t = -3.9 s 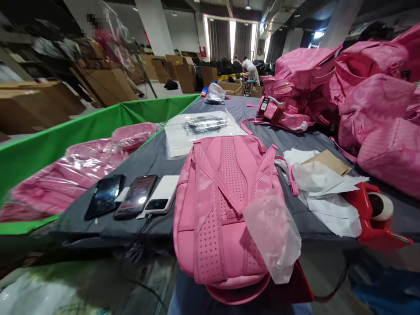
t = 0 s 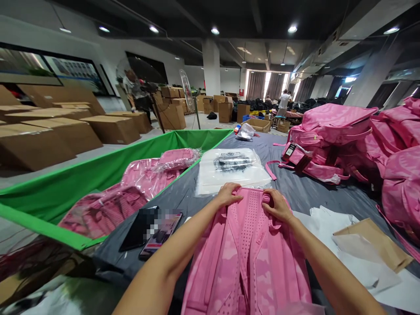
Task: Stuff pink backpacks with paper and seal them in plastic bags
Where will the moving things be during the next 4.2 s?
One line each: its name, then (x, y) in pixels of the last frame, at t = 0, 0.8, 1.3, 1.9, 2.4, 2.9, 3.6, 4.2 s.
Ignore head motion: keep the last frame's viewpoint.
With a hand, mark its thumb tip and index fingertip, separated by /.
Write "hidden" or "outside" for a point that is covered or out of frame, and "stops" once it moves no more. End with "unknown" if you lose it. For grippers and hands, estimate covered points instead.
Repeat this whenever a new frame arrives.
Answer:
pink backpack: (246, 258) (248, 288) (250, 270) (253, 261) (254, 260) (258, 261) (247, 262) (250, 237)
translucent white paper sheet: (302, 310) (302, 310) (302, 310) (302, 310) (302, 310) (302, 310) (302, 310) (301, 297)
left hand: (242, 195)/(240, 189) (245, 207)/(243, 210) (272, 228)/(270, 207) (274, 231)/(274, 213) (272, 229)/(274, 212) (267, 227)/(269, 205) (261, 214)/(261, 219) (260, 258)/(255, 264)
right hand: (264, 203)/(261, 193) (268, 214)/(266, 212) (270, 207)/(268, 205) (281, 211)/(275, 201) (237, 199)/(234, 193) (233, 195)/(230, 195) (264, 231)/(258, 219) (271, 253)/(262, 252)

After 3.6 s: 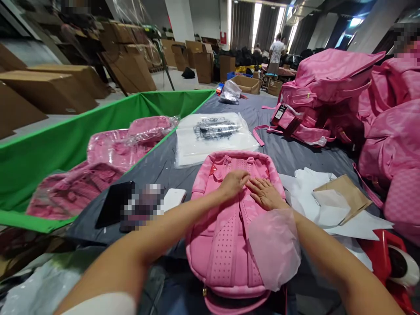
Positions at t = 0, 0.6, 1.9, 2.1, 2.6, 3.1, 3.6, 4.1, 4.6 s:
pink backpack: (236, 219) (238, 201) (240, 196) (240, 199) (238, 210) (235, 221) (226, 200) (230, 199) (229, 198)
translucent white paper sheet: (274, 247) (278, 237) (297, 305) stops
left hand: (248, 179)/(247, 183) (245, 217)/(241, 221) (240, 208)/(244, 199) (246, 241)/(250, 208) (246, 263)/(259, 234) (248, 186)/(243, 168) (246, 192)/(242, 171) stops
right hand: (251, 193)/(245, 183) (256, 213)/(248, 212) (230, 237)/(233, 236) (246, 216)/(248, 220) (248, 182)/(245, 175) (250, 193)/(245, 182) (225, 146)/(229, 146) (221, 154)/(223, 151) (223, 151)/(223, 149)

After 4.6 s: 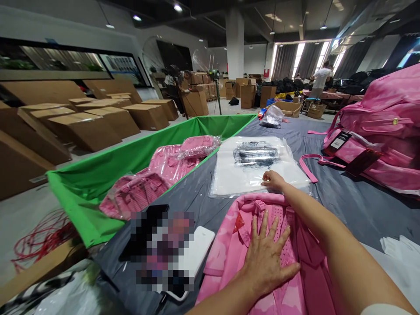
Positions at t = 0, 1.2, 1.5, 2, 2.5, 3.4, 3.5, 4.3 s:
pink backpack: (269, 262) outside stops
clear printed plastic bag: (256, 162) (270, 206) outside (260, 290) outside outside hidden outside
left hand: (298, 265)/(292, 226) (329, 285)/(315, 245) (273, 271)/(288, 279) outside outside outside outside outside
right hand: (262, 183)/(263, 181) (329, 233)/(330, 239) outside outside outside outside unknown

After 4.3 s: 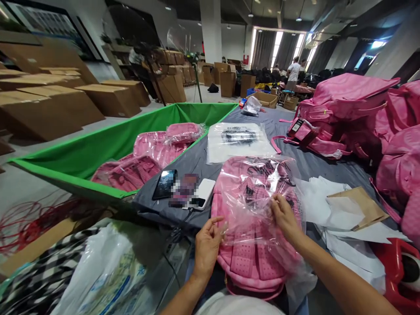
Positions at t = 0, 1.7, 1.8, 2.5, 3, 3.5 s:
clear printed plastic bag: (262, 201) (260, 213) (264, 212) (300, 102) (252, 145) (250, 147)
right hand: (267, 200)/(269, 208) (351, 251)/(347, 244) (363, 251)/(360, 244) unknown

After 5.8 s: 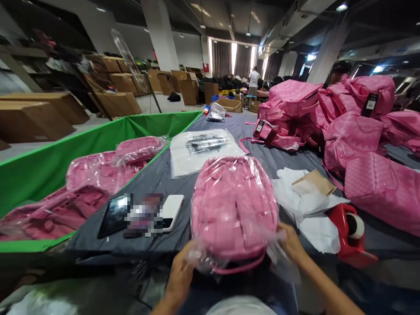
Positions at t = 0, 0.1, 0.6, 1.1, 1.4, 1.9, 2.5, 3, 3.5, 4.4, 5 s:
pink backpack: (234, 210) (233, 193) stops
clear printed plastic bag: (234, 214) (233, 200) (230, 208) (229, 209) (228, 211) (227, 208) (228, 208) (229, 211) (228, 212) (225, 209) (234, 211)
translucent white paper sheet: (285, 262) (285, 262) (285, 262) (289, 255) (291, 250) (291, 244) (301, 261) (288, 265) (280, 259) (283, 283) (300, 302)
left hand: (200, 241)/(199, 236) (191, 231)/(188, 228) (234, 269)/(237, 259) (257, 259)/(258, 253) (262, 262)/(262, 254) (267, 249)/(260, 235) (267, 267)/(260, 242) (272, 263)/(268, 259) (277, 267)/(281, 270) (280, 275)/(285, 271) (274, 270)/(295, 275)
right hand: (273, 231)/(274, 241) (276, 216)/(275, 220) (294, 257)/(293, 250) (291, 272)/(287, 276) (286, 283)/(281, 278) (276, 230)/(277, 220) (289, 238)/(289, 241) (290, 251)/(289, 247) (272, 281)/(276, 252) (284, 308)/(282, 271) (291, 244)/(284, 230)

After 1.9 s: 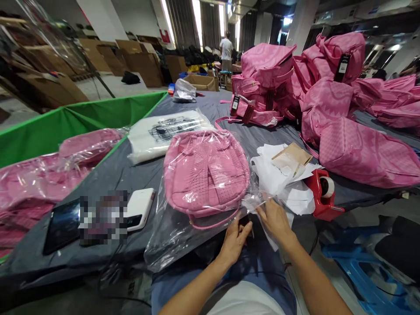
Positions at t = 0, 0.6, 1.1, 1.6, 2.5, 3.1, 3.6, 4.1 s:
clear printed plastic bag: (205, 192) (206, 192) (208, 195) (206, 196) (204, 194) (209, 194) (219, 180) (215, 195)
translucent white paper sheet: (264, 215) (272, 230) (266, 234) (257, 231) (265, 248) (277, 263) hidden hidden
left hand: (249, 223)/(244, 211) (251, 239)/(244, 218) (255, 234)/(253, 230) (259, 236)/(264, 237) (264, 242)/(269, 237) (255, 240)/(274, 240) unknown
right hand: (257, 204)/(258, 195) (268, 209)/(269, 212) (271, 220)/(271, 217) (256, 248)/(258, 224) (270, 266)/(267, 238) (271, 213)/(263, 203) (285, 177)/(276, 170) (280, 215)/(279, 208)

